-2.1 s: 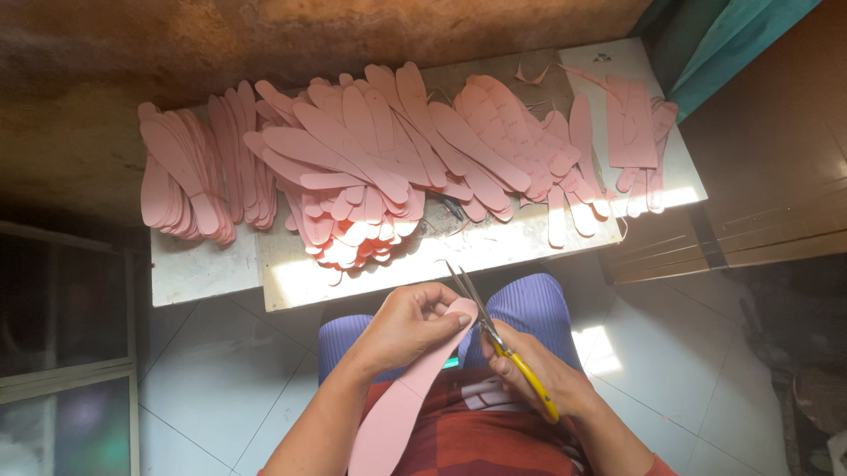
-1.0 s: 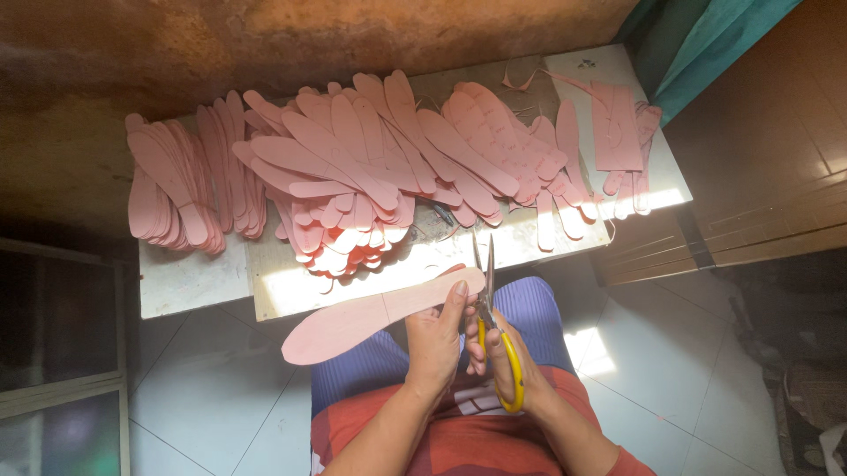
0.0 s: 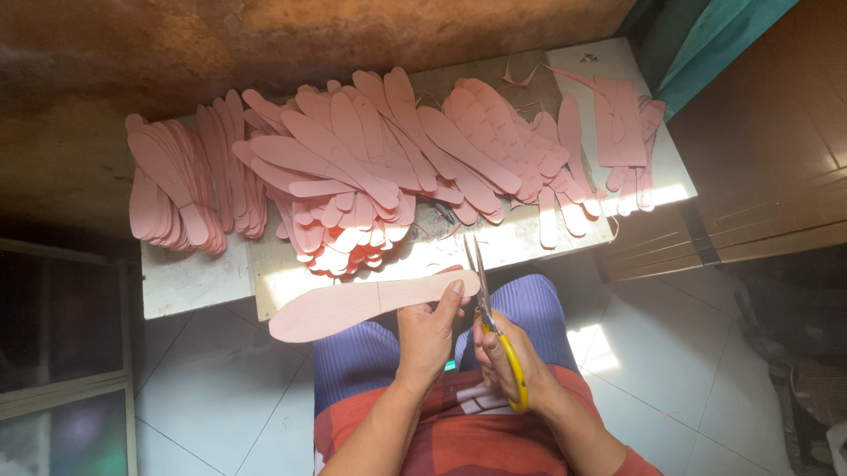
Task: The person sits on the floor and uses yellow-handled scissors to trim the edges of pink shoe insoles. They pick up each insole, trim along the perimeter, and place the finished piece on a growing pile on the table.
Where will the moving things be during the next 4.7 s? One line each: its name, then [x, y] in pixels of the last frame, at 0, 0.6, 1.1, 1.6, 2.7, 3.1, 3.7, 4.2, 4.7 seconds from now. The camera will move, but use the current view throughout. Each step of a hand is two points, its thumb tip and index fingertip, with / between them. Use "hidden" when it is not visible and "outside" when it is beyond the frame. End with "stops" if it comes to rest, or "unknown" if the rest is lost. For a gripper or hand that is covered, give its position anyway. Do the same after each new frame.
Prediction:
yellow-handled scissors: [488, 319] [487, 313] [475, 319] [476, 319] [510, 257] [490, 334] [492, 353] [487, 343] [480, 332]
pink shoe insole: [375, 300] [377, 293] [369, 204] [386, 193] [447, 359] [480, 345] [467, 347] stops
left hand: [460, 283]/[461, 270] [460, 279]/[464, 266] [405, 233]/[417, 244] [419, 231]/[430, 249] [474, 314]/[478, 307] [457, 290]/[447, 265] [448, 294]/[432, 269] [445, 294]/[423, 269] [446, 292]/[424, 268]
right hand: [489, 337]/[476, 341] [486, 325]/[476, 341] [474, 327]/[466, 344] [472, 327]/[466, 343] [491, 289]/[491, 284] [482, 357]/[471, 327] [475, 391]/[461, 351] [475, 374]/[463, 354] [477, 383]/[464, 357]

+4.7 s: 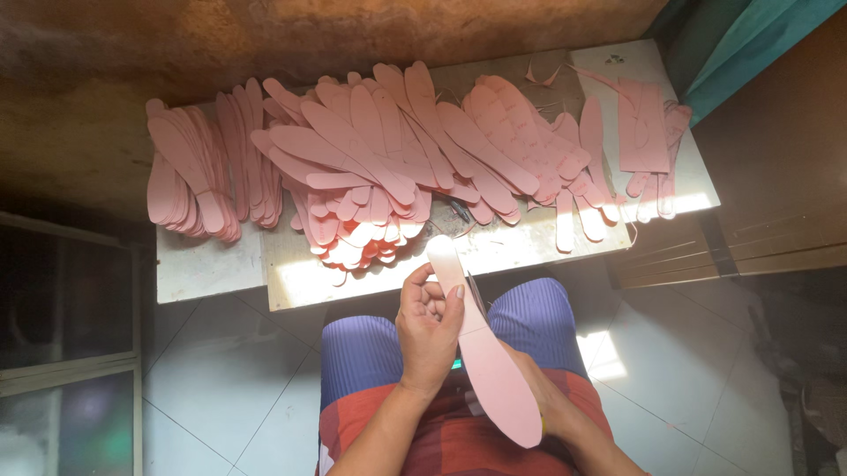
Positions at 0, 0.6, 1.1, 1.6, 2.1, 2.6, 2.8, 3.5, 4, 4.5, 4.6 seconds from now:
yellow-handled scissors: [490, 333] [487, 330] [499, 344] [497, 338] [495, 338] [498, 339] [497, 324] [507, 322] [509, 317] [517, 319] [511, 306]
pink shoe insole: [480, 344] [477, 342] [487, 360] [490, 360] [486, 364] [493, 369] [499, 363] [504, 359] [514, 363] [517, 368] [522, 369]
left hand: [458, 292]/[437, 266] [456, 291]/[434, 266] [465, 297]/[448, 275] [468, 297]/[451, 278] [451, 287]/[443, 268] [465, 293]/[454, 278] [468, 283]/[457, 268] [465, 269]/[462, 255] [479, 272]/[476, 261] [488, 277]/[486, 265] [488, 276]/[485, 264]
right hand: [485, 385]/[472, 358] [479, 379]/[472, 349] [483, 367]/[470, 331] [486, 360]/[475, 344] [485, 369]/[475, 358] [483, 361]/[466, 338] [487, 349]/[480, 342] [492, 351]/[475, 299] [492, 339]/[478, 307] [497, 330]/[477, 291] [495, 330]/[477, 295]

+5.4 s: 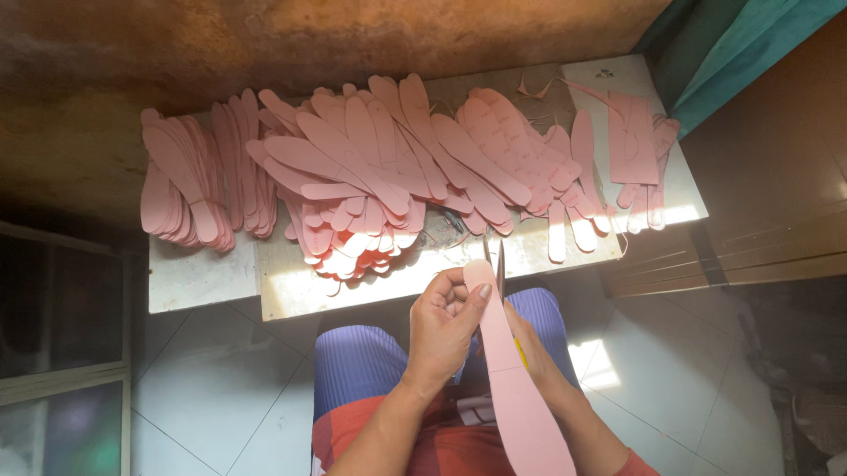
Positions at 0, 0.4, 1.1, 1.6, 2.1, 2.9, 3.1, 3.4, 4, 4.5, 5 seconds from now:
yellow-handled scissors: [507, 317] [493, 297] [526, 271] [573, 237] [585, 236] [545, 190] [534, 182] [536, 191] [545, 228] [491, 320] [484, 328]
pink shoe insole: [511, 376] [498, 353] [428, 262] [443, 254] [444, 251] [381, 196] stops
pink shoe insole: [480, 160] [480, 160] [480, 160] [480, 160] [480, 160] [480, 160] [480, 160] [483, 162] [399, 240] [368, 284] [369, 296]
left hand: [484, 289]/[483, 277] [468, 269]/[467, 258] [374, 212]/[371, 209] [367, 243]/[360, 229] [364, 251]/[359, 240] [414, 267]/[362, 234] [442, 277]/[408, 238] [452, 282]/[427, 245] [478, 275]/[479, 259] [452, 280]/[442, 264] [458, 288]/[443, 272]
right hand: [489, 334]/[476, 309] [475, 314]/[457, 286] [499, 296]/[496, 296] [529, 252]/[546, 242] [540, 258]/[547, 239] [529, 184]/[554, 172] [517, 189]/[543, 172] [524, 195]/[547, 185] [507, 268]/[522, 249] [494, 343]/[468, 326] [486, 345]/[458, 328]

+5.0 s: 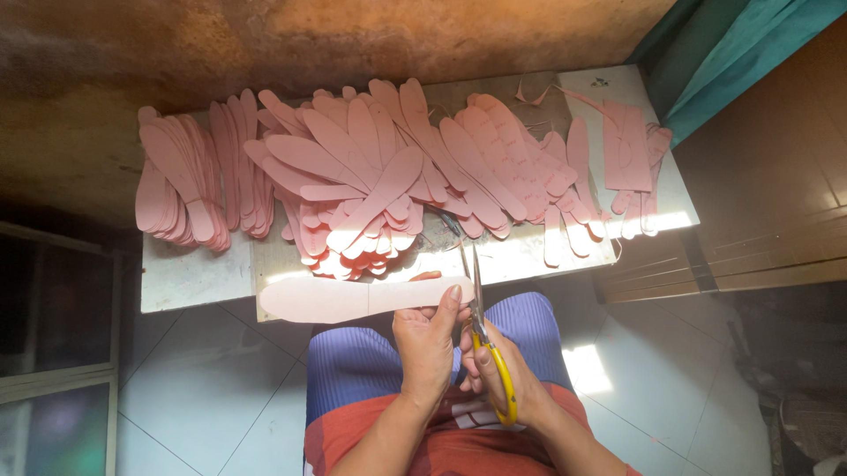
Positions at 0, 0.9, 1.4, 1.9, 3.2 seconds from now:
yellow-handled scissors: [480, 331] [479, 328] [482, 332] [511, 291] [484, 316]
pink shoe insole: [367, 297] [365, 297] [366, 295] [376, 286] [463, 361]
left hand: [454, 290]/[440, 275] [453, 289]/[441, 274] [452, 290]/[440, 275] [463, 296]/[455, 279] [431, 281]/[425, 267]
right hand: [482, 347]/[454, 331] [476, 347]/[472, 355] [479, 343]/[470, 352] [489, 309]/[486, 311] [480, 322]/[457, 333]

